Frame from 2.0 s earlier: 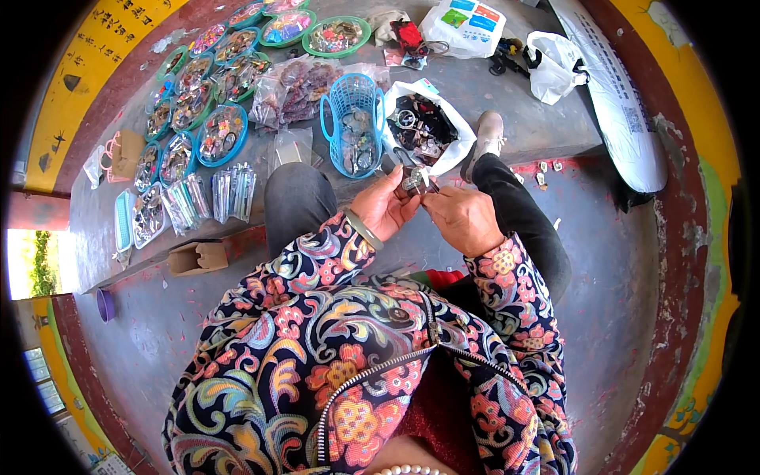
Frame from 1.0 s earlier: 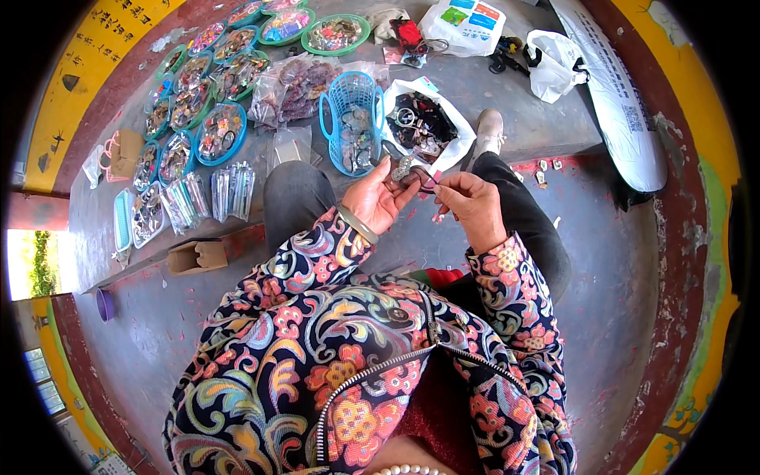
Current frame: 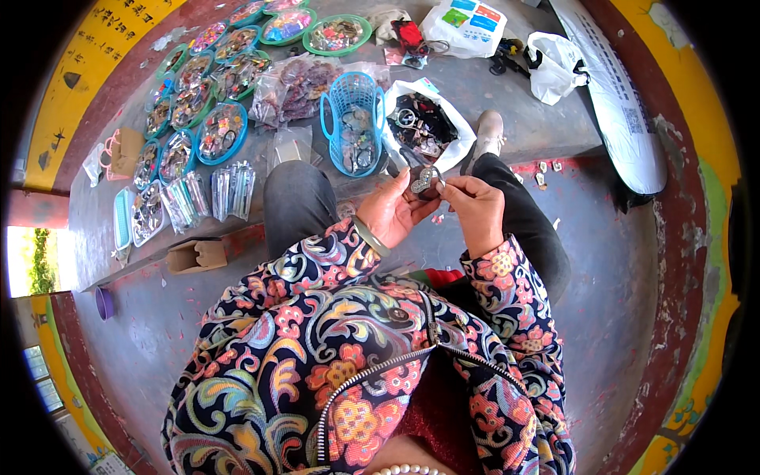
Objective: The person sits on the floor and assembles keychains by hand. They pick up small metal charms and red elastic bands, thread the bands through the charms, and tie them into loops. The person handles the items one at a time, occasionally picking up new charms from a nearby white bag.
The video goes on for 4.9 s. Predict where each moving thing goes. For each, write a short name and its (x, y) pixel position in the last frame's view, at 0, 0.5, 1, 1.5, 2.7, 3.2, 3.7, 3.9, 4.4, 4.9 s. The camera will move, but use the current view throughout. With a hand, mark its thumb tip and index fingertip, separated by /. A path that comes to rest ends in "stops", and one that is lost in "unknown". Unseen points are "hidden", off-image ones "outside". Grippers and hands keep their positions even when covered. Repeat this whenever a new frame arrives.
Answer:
dark metal figure keychain: (424, 180) (419, 179) (427, 178) (422, 197) (427, 200) (429, 202) stops
left hand: (403, 170)/(429, 174) (398, 168)/(422, 170) (405, 169)/(431, 169) (417, 203)/(418, 167) (423, 197)/(432, 189) (425, 199)/(437, 188) (422, 197)/(434, 193) (421, 194)/(433, 191) (421, 190)/(434, 190) (412, 174)/(434, 174)
right hand: (444, 187)/(443, 186) (441, 195)/(432, 184) (439, 189)/(434, 184) (446, 205)/(444, 196) (448, 194)/(439, 172) (451, 194)/(441, 171) (447, 202)/(434, 179) (448, 200)/(435, 176) (450, 200)/(436, 174) (438, 191)/(433, 183)

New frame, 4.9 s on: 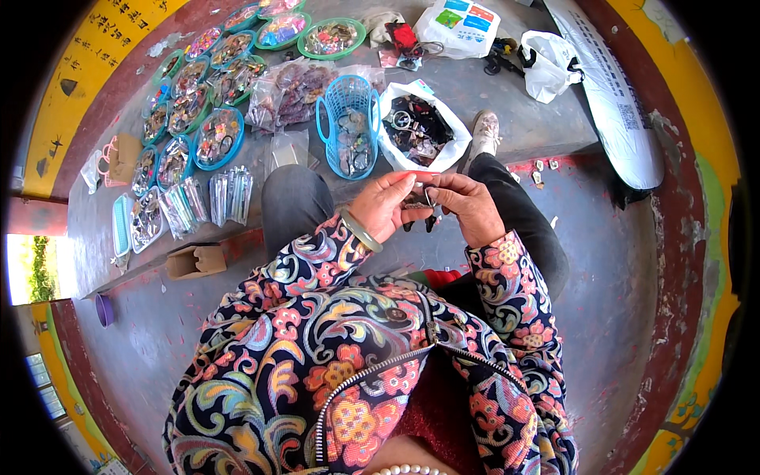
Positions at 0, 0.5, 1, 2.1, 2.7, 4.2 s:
left hand: (408, 175)/(430, 175) (410, 178)/(434, 177) (412, 180)/(435, 178) (410, 185)/(421, 183) (417, 190)/(427, 184) (410, 182)/(424, 181)

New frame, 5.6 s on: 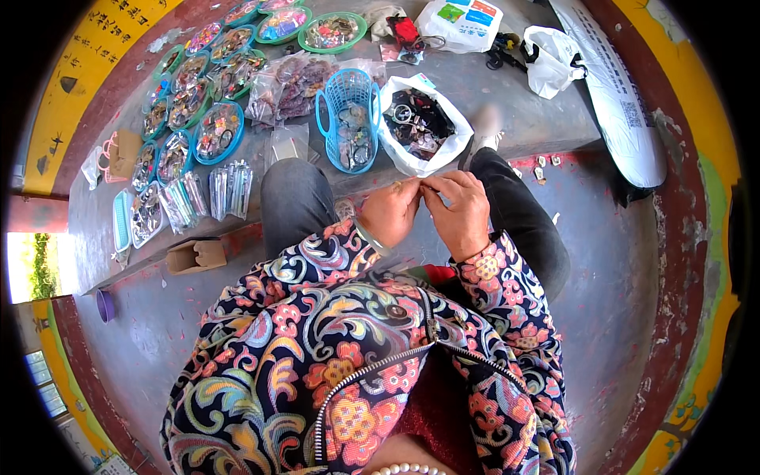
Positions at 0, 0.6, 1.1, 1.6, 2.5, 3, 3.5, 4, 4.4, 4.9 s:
dark metal figure keychain: hidden hidden hidden hidden hidden (425, 200) (424, 201) (424, 202) (423, 203) (406, 201)
left hand: (418, 196)/(423, 185) (413, 203)/(420, 189) (412, 207)/(421, 191) (414, 206)/(422, 194) (412, 207)/(418, 201) (414, 197)/(422, 190) (411, 199)/(420, 187) (411, 204)/(422, 192) (417, 195)/(428, 190) (396, 184)/(410, 185)
right hand: (431, 190)/(431, 182) (433, 196)/(429, 187) (433, 197)/(430, 191) (433, 195)/(431, 191) (429, 199)/(430, 198) (434, 192)/(430, 191) (425, 199)/(427, 193) (428, 199)/(429, 193) (446, 188)/(442, 189) (588, 230)/(584, 227)

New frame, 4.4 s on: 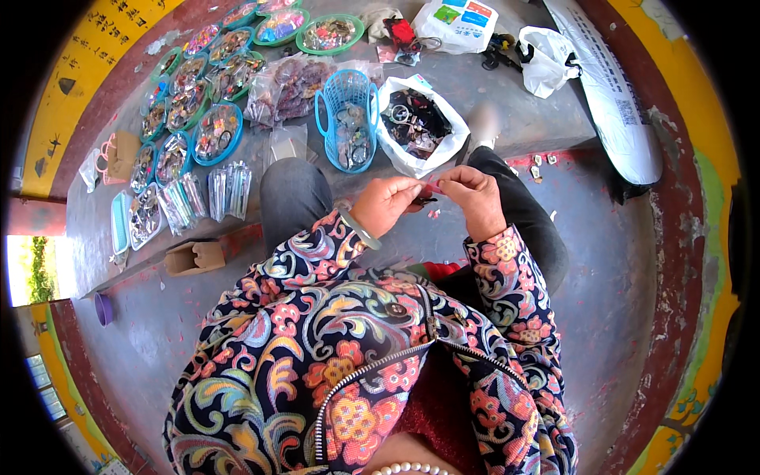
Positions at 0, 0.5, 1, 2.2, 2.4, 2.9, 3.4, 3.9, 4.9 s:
dark metal figure keychain: (423, 199) (405, 198) (427, 206) (418, 209) (414, 209) (428, 215) (431, 220) (431, 218) (426, 227)
small clear plastic bag with red strip: (429, 188) (417, 185) (435, 196) hidden hidden hidden (434, 200) (433, 201) (433, 207)
left hand: (417, 191)/(428, 186) (396, 181)/(409, 182) (417, 196)/(431, 193) (404, 190)/(420, 193) (404, 192)/(417, 193) (412, 188)/(431, 190) (420, 194)/(438, 192) (420, 193)/(439, 192) (421, 201)/(429, 201)
right hand: (445, 184)/(441, 185) (585, 224)/(581, 221) (535, 244)/(533, 241) (593, 255)/(593, 250) (555, 304)/(553, 305) (593, 246)/(586, 245) (444, 213)/(440, 201) (449, 209)/(441, 201) (442, 211)/(439, 201)

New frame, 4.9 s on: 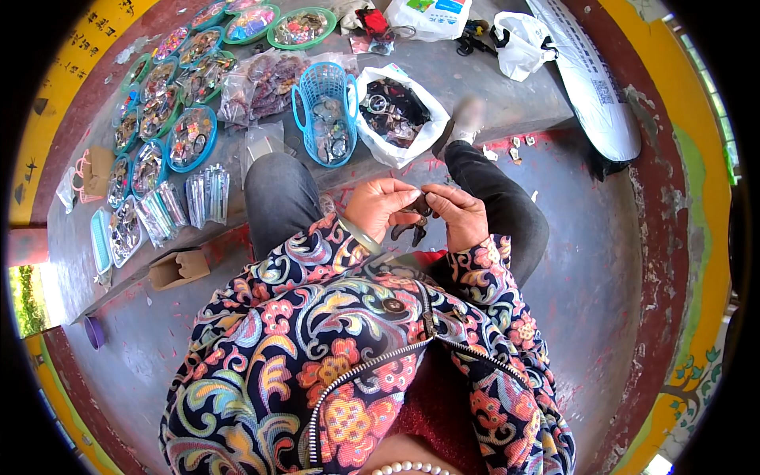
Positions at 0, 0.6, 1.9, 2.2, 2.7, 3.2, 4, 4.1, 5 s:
small clear plastic bag with red strip: (422, 196) (419, 197) (422, 192) (420, 195) (426, 195) (420, 198) (432, 209) (432, 212) (420, 202)
left hand: (410, 191)/(417, 190) (404, 188)/(421, 191) (407, 187)/(417, 186) (409, 190)/(421, 193) (392, 169)/(408, 183) (412, 189)/(419, 200) (416, 215)/(426, 201) (416, 219)/(428, 203) (404, 212)/(424, 187)
right hand: (431, 199)/(426, 189) (436, 204)/(429, 198) (435, 191)/(429, 187) (429, 200)/(428, 193) (436, 196)/(438, 199) (430, 198)/(431, 201) (443, 184)/(424, 205) (440, 185)/(425, 202) (434, 195)/(428, 205)

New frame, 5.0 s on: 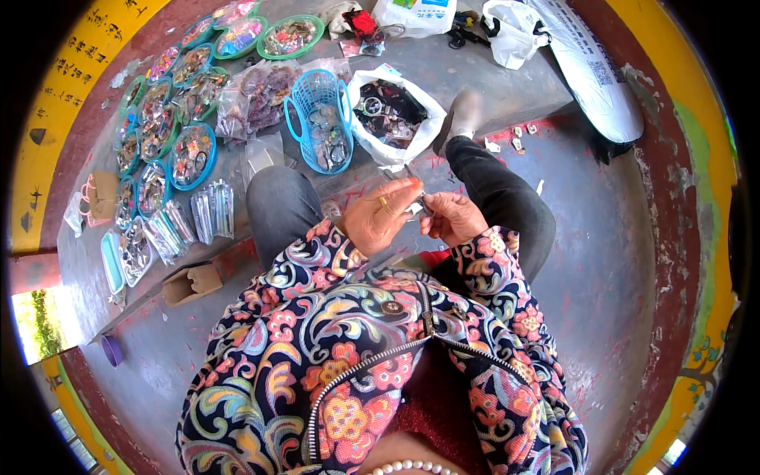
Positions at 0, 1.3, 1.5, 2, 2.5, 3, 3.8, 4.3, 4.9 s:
dark metal figure keychain: (422, 208) (428, 173) (423, 174) (418, 184) (411, 186) (407, 190) (412, 204) (407, 205) (409, 210)
small clear plastic bag with red strip: (418, 204) (436, 168) (431, 168) (428, 178) (421, 181) (419, 184) (420, 199) (414, 202) (414, 207)
left hand: (403, 215)/(419, 190) (398, 186)/(409, 193) (408, 190)/(415, 191) (414, 202)/(420, 196) (412, 202)/(417, 198) (412, 207)/(415, 204) (414, 213)/(419, 214) (408, 204)/(415, 208) (405, 206)/(417, 214)
right hand: (432, 195)/(427, 206) (444, 186)/(437, 195) (436, 190)/(430, 196) (430, 197)/(428, 195) (425, 200)/(422, 201) (426, 199)/(423, 199) (436, 195)/(432, 183) (433, 200)/(429, 194) (428, 214)/(431, 204)

